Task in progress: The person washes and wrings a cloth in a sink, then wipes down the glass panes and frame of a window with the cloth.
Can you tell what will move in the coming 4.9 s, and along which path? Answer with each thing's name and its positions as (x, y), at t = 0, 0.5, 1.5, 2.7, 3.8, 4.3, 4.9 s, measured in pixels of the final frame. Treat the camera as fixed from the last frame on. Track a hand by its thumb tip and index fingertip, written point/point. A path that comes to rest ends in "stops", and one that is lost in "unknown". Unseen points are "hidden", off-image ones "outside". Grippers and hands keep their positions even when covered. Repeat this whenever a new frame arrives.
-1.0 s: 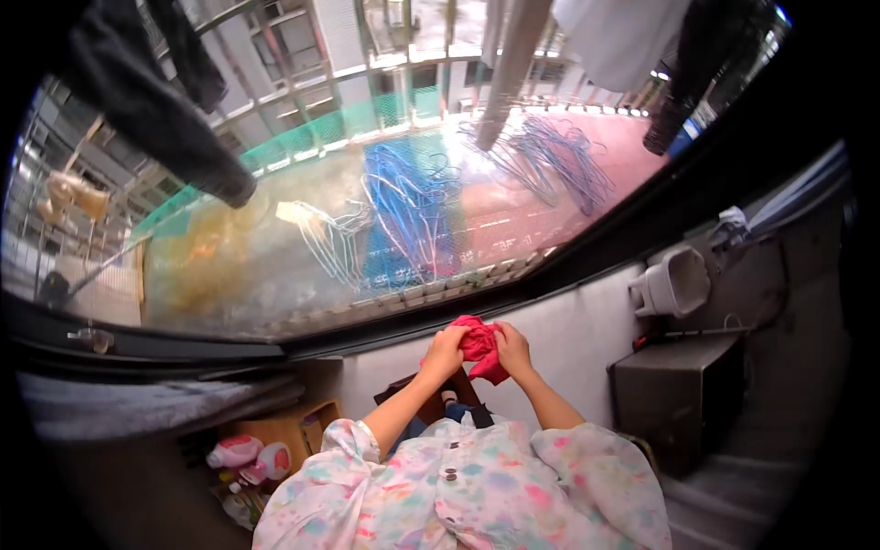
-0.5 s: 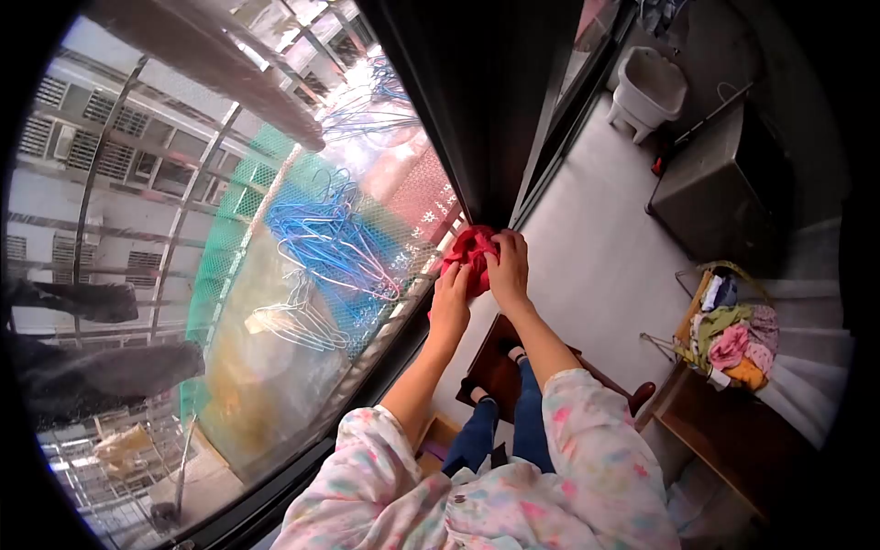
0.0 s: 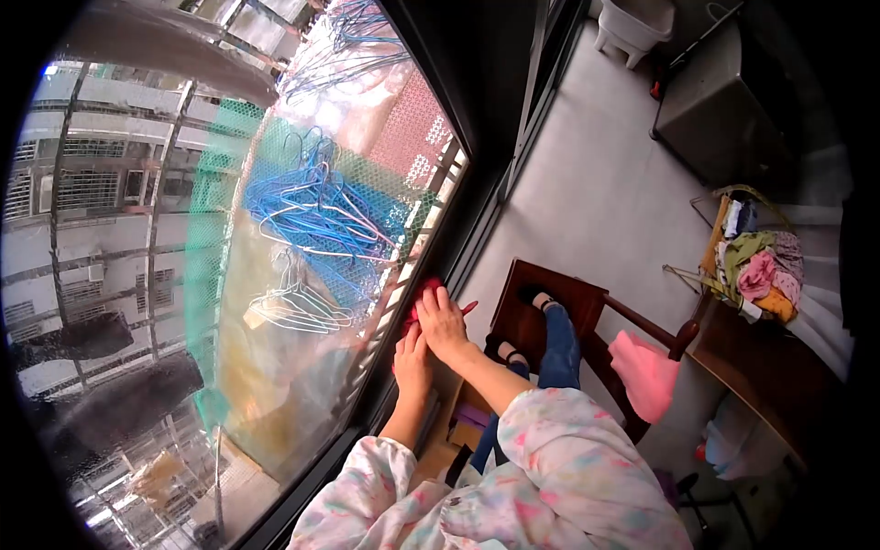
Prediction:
red cloth: (426, 298) (380, 399) (336, 412) (162, 188) outside hidden hidden
left hand: (426, 349)/(427, 328) (376, 418)/(380, 403) (336, 462)/(332, 447) (287, 223)/(210, 90) (200, 521)/(202, 508) unknown
right hand: (424, 315)/(422, 300) (398, 390)/(389, 385) (332, 407)/(363, 368) (199, 205)/(100, 192) unknown

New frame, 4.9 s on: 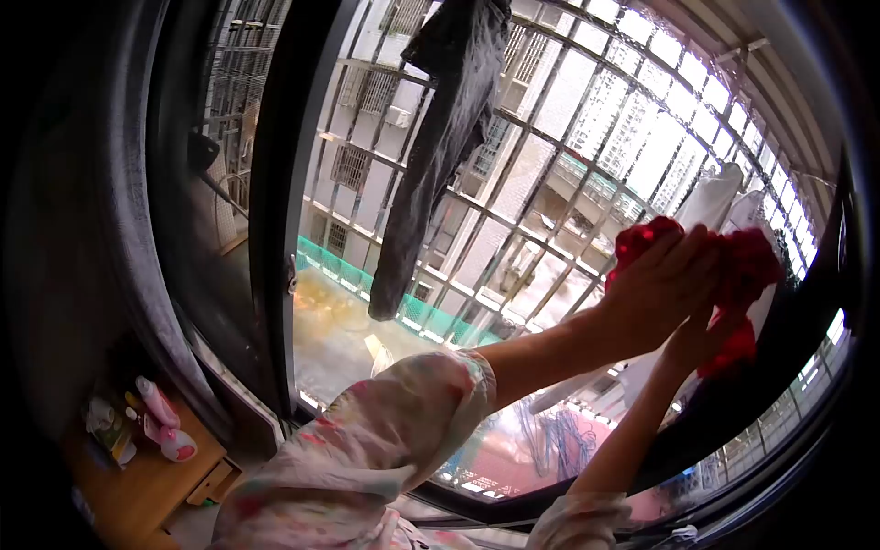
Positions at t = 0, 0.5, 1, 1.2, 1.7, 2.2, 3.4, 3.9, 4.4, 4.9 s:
red cloth: (712, 275) (346, 240) (601, 184) (559, 293) (300, 374) (242, 389) (262, 373) (295, 333) (301, 341) (349, 398)
black-framed sliding window pane: (529, 234) (529, 234) (529, 234) (529, 234) (529, 234) (529, 234) (529, 234) (435, 200) (436, 201) (560, 263)
left hand: (688, 304)/(707, 274) (353, 293)/(334, 268) (578, 232)/(583, 193) (529, 325)/(538, 308) (292, 393)/(287, 395) (253, 385)/(252, 387) (270, 358)/(267, 357) (286, 299)/(283, 285) (295, 311)/(295, 292) (367, 373)/(369, 343)
right hand: (705, 287)/(736, 277) (345, 275)/(321, 244) (647, 220)/(686, 194) (569, 316)/(617, 286) (289, 325)/(292, 290) (288, 268)/(299, 251) (293, 268)/(301, 261) (287, 274)/(295, 252) (293, 278)/(301, 257) (379, 336)/(383, 313)

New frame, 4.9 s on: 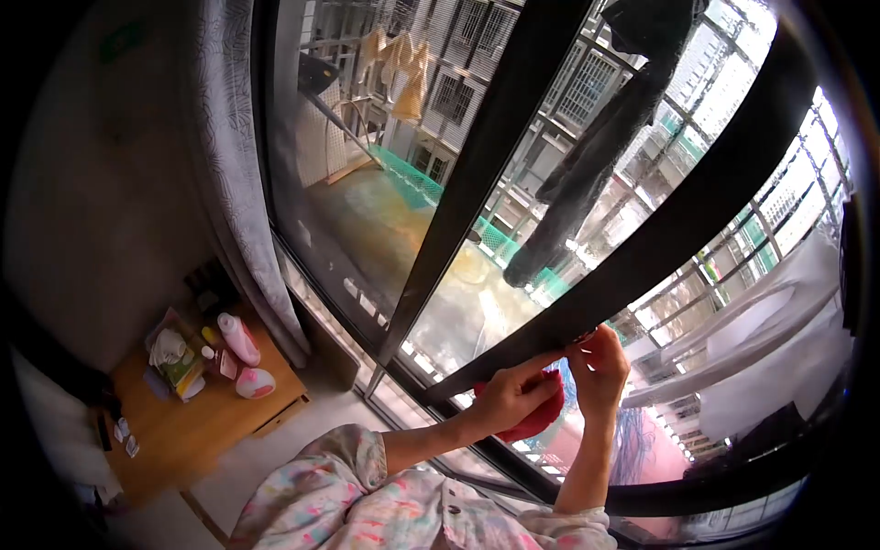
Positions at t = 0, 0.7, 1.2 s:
red cloth: (529, 410) (623, 499) (693, 469)
left hand: (556, 387)/(561, 351) (645, 483)/(662, 458) (663, 489)/(691, 493)
right hand: (572, 346)/(585, 324) (661, 475)/(685, 459) (663, 469)/(689, 479)

